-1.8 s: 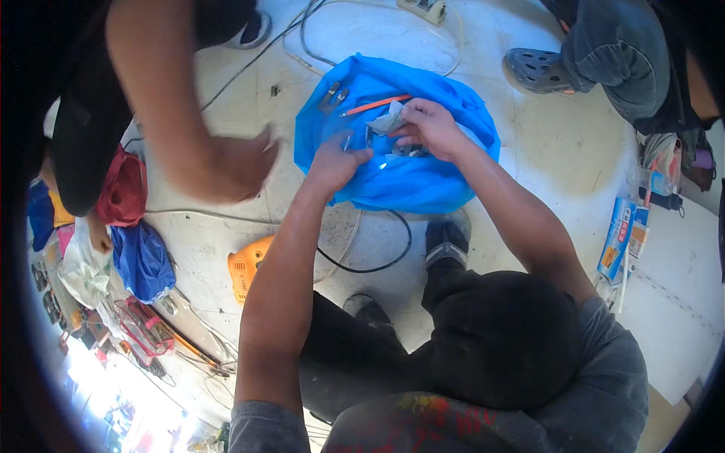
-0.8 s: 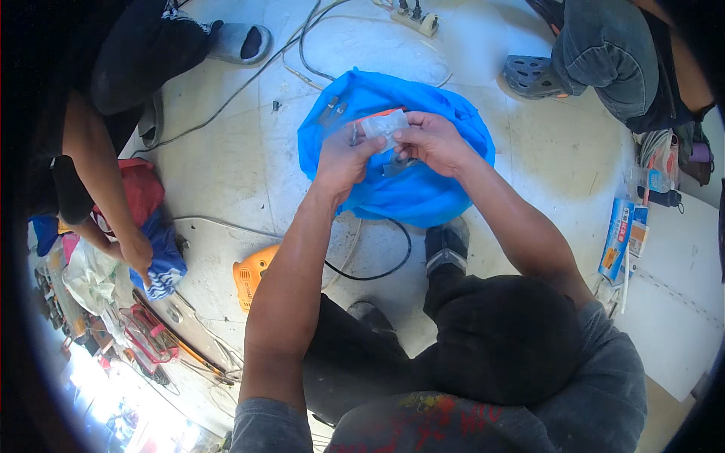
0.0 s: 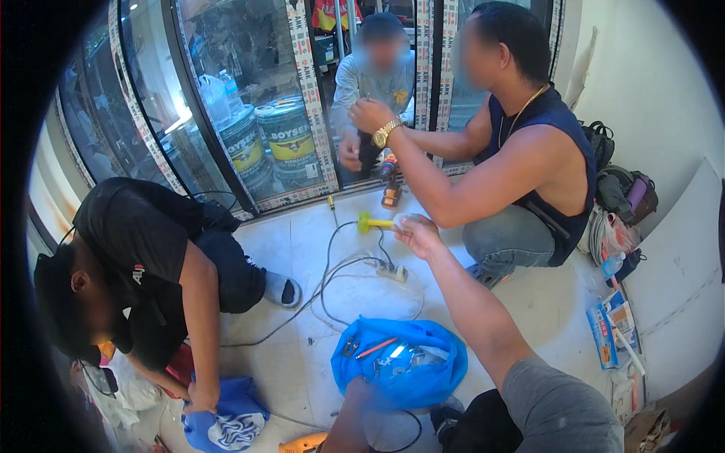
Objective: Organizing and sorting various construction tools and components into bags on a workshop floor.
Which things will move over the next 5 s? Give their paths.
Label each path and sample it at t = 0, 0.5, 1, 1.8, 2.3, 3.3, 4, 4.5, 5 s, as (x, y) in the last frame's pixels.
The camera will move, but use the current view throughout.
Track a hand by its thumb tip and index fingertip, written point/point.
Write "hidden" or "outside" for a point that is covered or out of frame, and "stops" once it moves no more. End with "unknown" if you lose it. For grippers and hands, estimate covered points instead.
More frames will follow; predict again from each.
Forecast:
blue fabric bag: (399, 362) (401, 366) (398, 365) (399, 367) (398, 368) (399, 369) (407, 368) (414, 365) (409, 369)
small clear hardware packet: (408, 222) (403, 220) (412, 228) (423, 231) (403, 230) (424, 364) hidden hidden hidden
larger translucent plastic pouch: hidden hidden hidden (431, 357) (431, 357) (431, 357) (430, 362) (394, 353) (394, 353)
left hand: (376, 384)/(365, 383) (377, 387)/(363, 384) (377, 388)/(364, 386) (376, 390)/(364, 388) (378, 394)/(367, 393) (379, 390)/(366, 385) (422, 404)/(415, 400) (428, 420)/(428, 419) (403, 386)/(397, 381)
right hand: (402, 222)/(402, 219) (411, 215)/(404, 212) (410, 229)/(412, 225) (433, 226)/(423, 224) (402, 228)/(399, 226) (437, 375)/(429, 365) (434, 359)/(434, 362) (439, 354)/(435, 355) (443, 382)/(442, 379)

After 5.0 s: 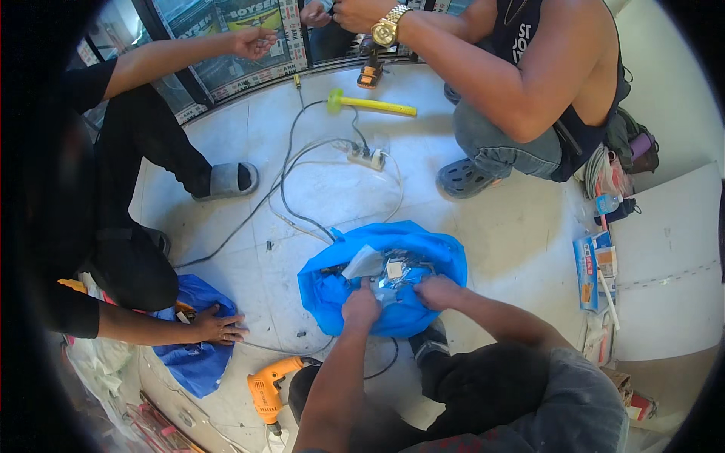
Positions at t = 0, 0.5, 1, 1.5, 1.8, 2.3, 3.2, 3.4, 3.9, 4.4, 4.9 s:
small clear hardware packet: hidden hidden hidden (425, 234) (423, 253) (398, 254) (339, 271) (342, 274) hidden hidden hidden
left hand: (375, 298)/(368, 291) (356, 306)/(352, 306) (361, 306)/(346, 301) (363, 293)/(354, 287) (361, 291)/(351, 282) (345, 278)/(343, 268) (349, 276)/(344, 274) (354, 284)/(348, 280) (366, 294)/(356, 281) (367, 294)/(363, 282) (353, 262)/(343, 257)
right hand: (420, 295)/(419, 290) (401, 152)/(393, 142) (413, 173)/(414, 170) (432, 230)/(425, 228) (425, 251)/(418, 249) (402, 257)/(395, 254) (412, 276)/(409, 257) (435, 284)/(432, 269) (449, 261)/(442, 244) (433, 239)/(429, 225) (418, 269)/(412, 256)

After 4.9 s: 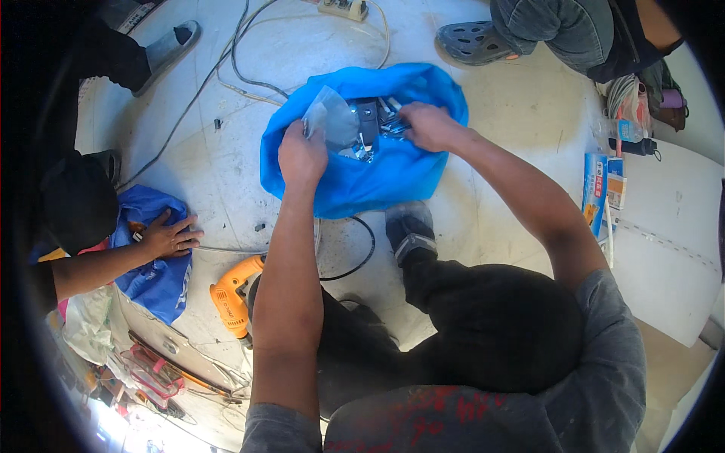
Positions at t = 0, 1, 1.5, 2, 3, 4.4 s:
blue fabric bag: (365, 139) (379, 149) (382, 145) (381, 152) (377, 162) (369, 154)
larger translucent plastic pouch: (331, 118) (334, 141) stops
left hand: (319, 129)/(307, 124) (380, 219)/(373, 197) (382, 203)/(379, 193) (384, 214)/(380, 211) (374, 202)/(372, 201) (337, 201)/(326, 199)
right hand: (405, 140)/(398, 123) (440, 159)/(430, 135) (442, 144)/(436, 135) (432, 176)/(431, 165) (436, 223)/(421, 210) (422, 162)/(419, 156)

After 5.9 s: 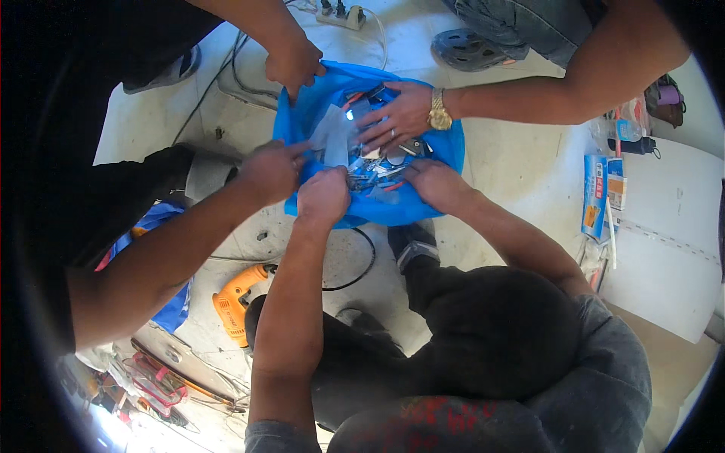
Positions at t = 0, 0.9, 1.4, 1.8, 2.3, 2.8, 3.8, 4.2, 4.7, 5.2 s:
blue fabric bag: (370, 145) (352, 145) (346, 125) (358, 131) (347, 126) (341, 134) (343, 144) stops
left hand: (343, 182)/(343, 181) (344, 176)/(349, 148) (344, 169)/(346, 160) (359, 201)/(353, 197) (346, 208)/(342, 198) (348, 213)/(343, 204) (352, 216)/(344, 213) (358, 222)/(350, 222) (363, 227)/(354, 229) (363, 226)/(354, 227)
right hand: (416, 183)/(411, 175) (379, 172)/(373, 158) (410, 144)/(408, 133) (396, 143)/(389, 122) (387, 158)/(383, 143) (394, 179)/(389, 166) (395, 181)/(387, 164) (383, 181)/(368, 161) (389, 200)/(382, 185) (385, 185)/(376, 174)

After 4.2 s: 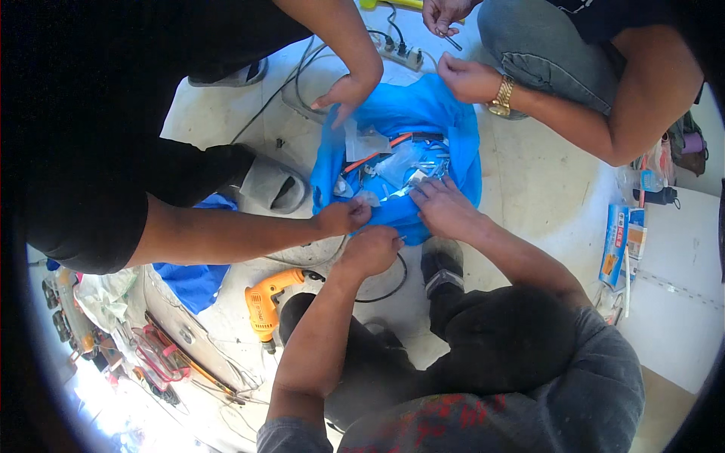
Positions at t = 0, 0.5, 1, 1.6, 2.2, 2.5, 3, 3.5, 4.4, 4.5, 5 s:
clear tool bag with pink trim: (162, 357) (162, 357) (162, 357) (162, 357) (162, 357) (162, 357) (162, 357) (162, 357) (144, 382) (151, 397) (336, 400)
left hand: (400, 243)/(393, 243) (404, 249)/(395, 249) (404, 248)/(396, 248) (195, 394)/(174, 391) outside outside outside (162, 386)/(173, 396) (147, 395)/(149, 399) (151, 405)/(150, 407) (293, 383)/(290, 377)
right hand: (427, 211)/(416, 191) (430, 228)/(425, 214) (428, 214)/(421, 203) (544, 372)/(540, 313) (417, 389)/(476, 357) outside (148, 396)/(158, 384) (155, 363)/(170, 355) (177, 400)/(186, 402) (192, 422)/(204, 427) (404, 420)/(411, 416)

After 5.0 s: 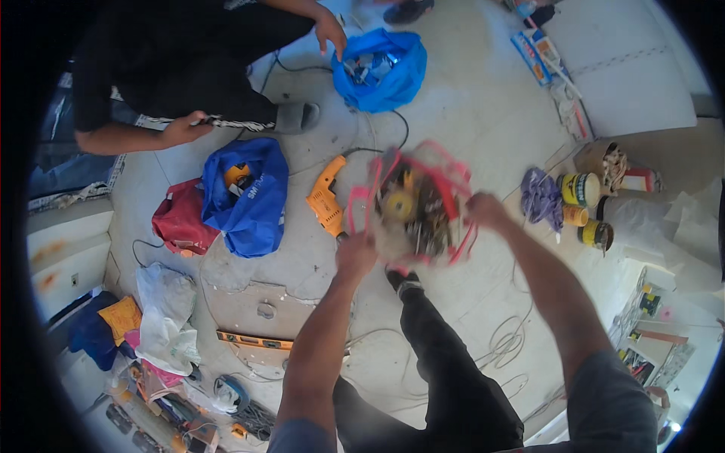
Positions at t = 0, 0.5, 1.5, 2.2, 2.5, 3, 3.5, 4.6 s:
clear tool bag with pink trim: (412, 208) (416, 146) (416, 146) (416, 146) (416, 146) (416, 146) (416, 146) (356, 104)
thin metal bit: hidden hidden outside (298, 439) (343, 404) (464, 415) (561, 364) hidden
left hand: (375, 239)/(370, 244) (359, 233)/(358, 234) outside outside outside outside outside (397, 137)/(379, 131)
right hand: (474, 214)/(477, 212) (444, 203)/(446, 189) outside (215, 414)/(217, 409) (352, 415)/(360, 419) (463, 427)/(462, 424) (556, 380)/(553, 375) (428, 92)/(425, 90)

